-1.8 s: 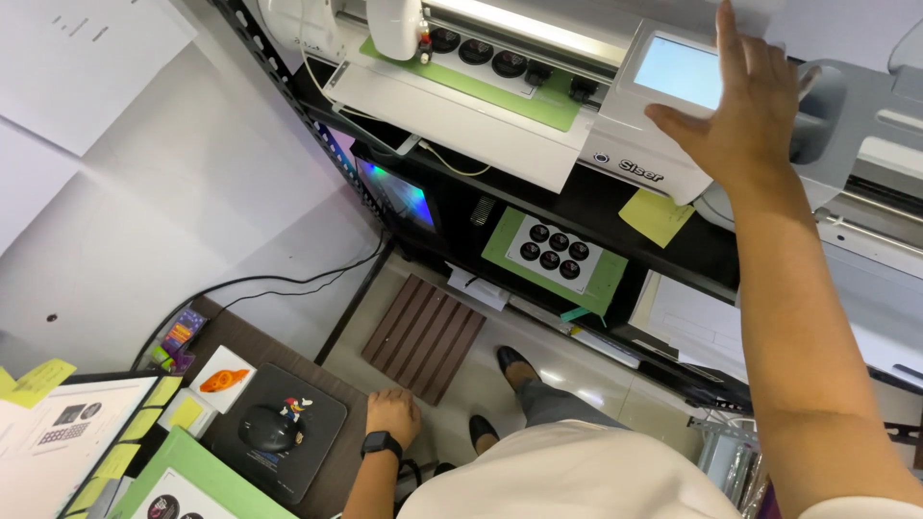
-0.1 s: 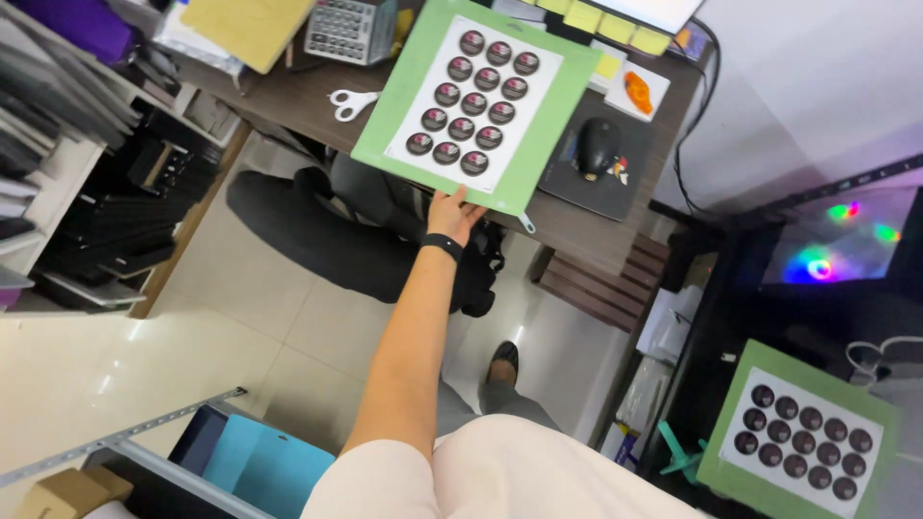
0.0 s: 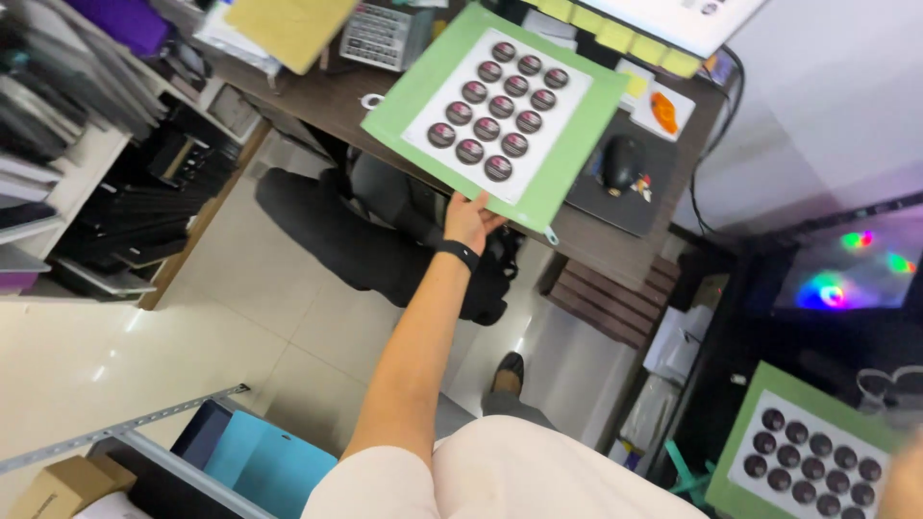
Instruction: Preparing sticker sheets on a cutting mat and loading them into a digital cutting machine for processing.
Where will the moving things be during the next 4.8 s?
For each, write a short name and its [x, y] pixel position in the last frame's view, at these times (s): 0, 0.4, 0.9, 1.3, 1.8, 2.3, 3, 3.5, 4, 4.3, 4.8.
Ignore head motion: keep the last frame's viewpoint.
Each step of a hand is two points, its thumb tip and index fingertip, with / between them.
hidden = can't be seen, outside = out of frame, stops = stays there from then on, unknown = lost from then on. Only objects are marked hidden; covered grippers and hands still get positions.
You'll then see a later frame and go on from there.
green cutting mat: [498, 114] [369, 183] outside outside outside outside outside outside outside outside outside
white sheet of round black stickers: [500, 108] [371, 165] outside outside hidden hidden outside outside outside [29, 87] [9, 89]
left hand: [487, 191]/[480, 179] [293, 270]/[305, 245] outside outside outside outside outside outside outside outside outside
right hand: [825, 395]/[864, 381] [445, 244]/[435, 238] [77, 152]/[100, 127] outside outside outside outside/[1, 86] outside outside outside outside

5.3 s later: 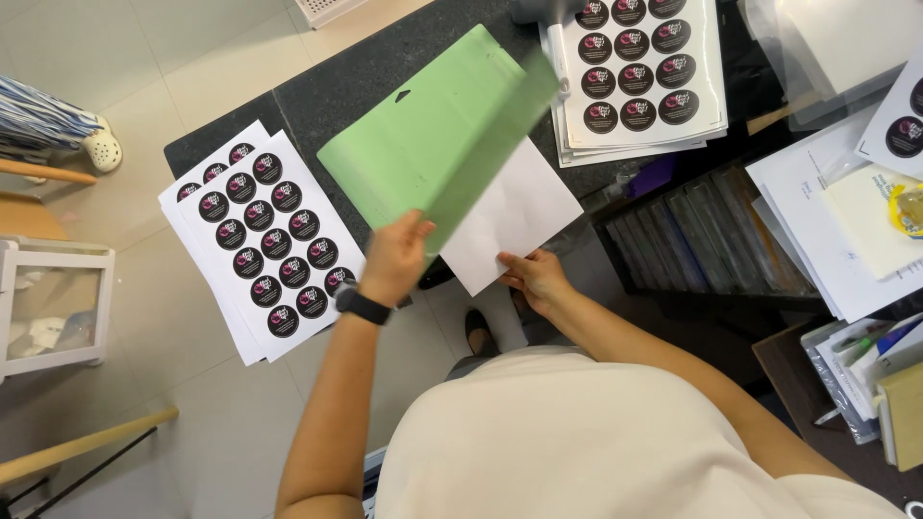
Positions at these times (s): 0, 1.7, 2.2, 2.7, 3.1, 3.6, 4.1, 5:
green cutting mat: [433, 151] [294, 120] [416, 139] [430, 135] [423, 142] stops
white sheet of round black stickers: [505, 202] hidden outside stops
white sheet of round black stickers: [633, 45] [633, 45] [633, 45] [630, 44] [635, 36] [640, 25] [530, 43] [423, 144]
left hand: [432, 223]/[432, 227] [287, 248]/[262, 240] [466, 228]/[442, 223] [451, 228]/[425, 198] [466, 238]/[436, 212] [471, 241]/[430, 217] [450, 195]/[417, 159] [415, 242]/[411, 237]

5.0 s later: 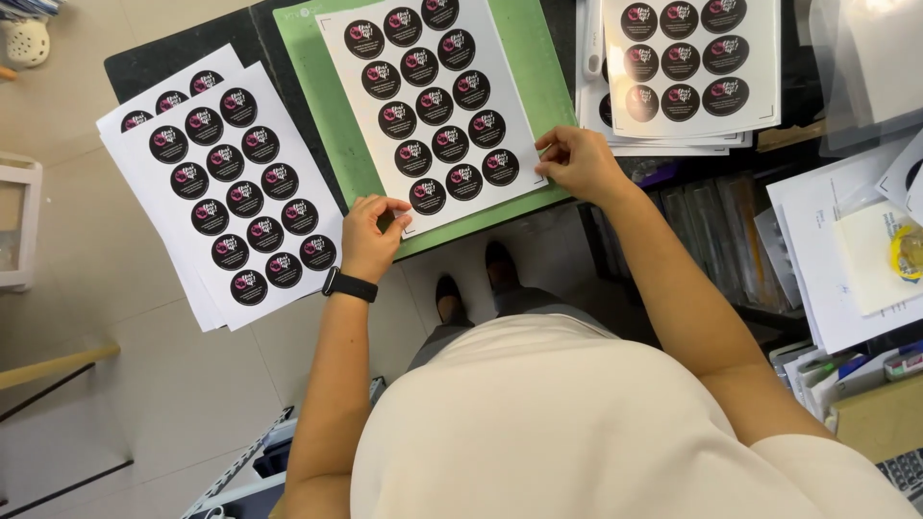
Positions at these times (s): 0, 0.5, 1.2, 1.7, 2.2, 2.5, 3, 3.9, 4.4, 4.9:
gray hand roller with white handle: [593, 50] [593, 50] [593, 50] [593, 50] outside [536, 66] outside [349, 19] [446, 201] [331, 52]
left hand: [412, 218]/[409, 212] [414, 216]/[408, 210] [414, 216]/[408, 210] [414, 215]/[408, 191] [416, 223]/[411, 194] [415, 223]/[407, 194] [414, 223]/[399, 192] [411, 225]/[386, 201] [392, 217]/[378, 195] [376, 224]/[376, 192]
right hand: [539, 172]/[537, 153] [541, 171]/[543, 148] [538, 170]/[547, 151] [541, 169]/[533, 144] [569, 17]/outside [575, 103]/[569, 52] [461, 1]/outside [395, 36]/[376, 10] [483, 219]/[456, 187] [361, 82]/[347, 48]

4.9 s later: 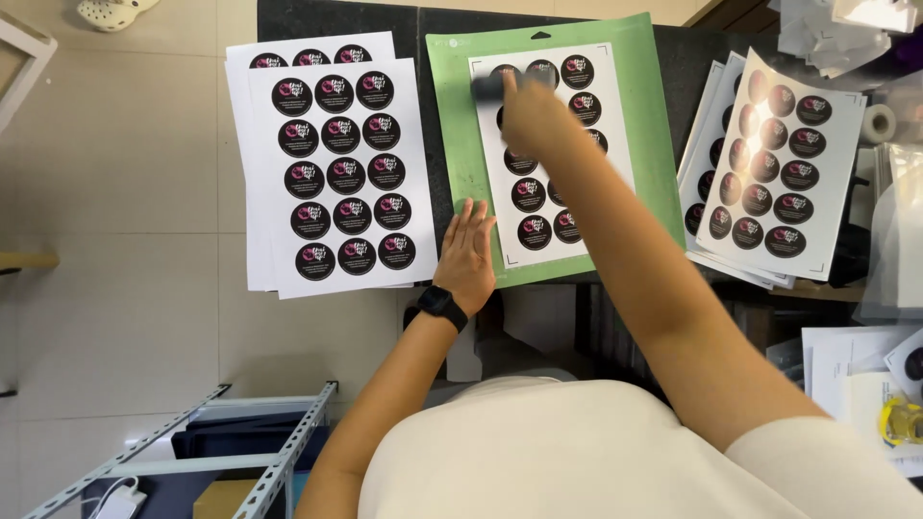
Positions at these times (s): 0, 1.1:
gray hand roller with white handle: [512, 85] [557, 290]
right hand: [517, 118]/[512, 84] [586, 334]/[562, 282]

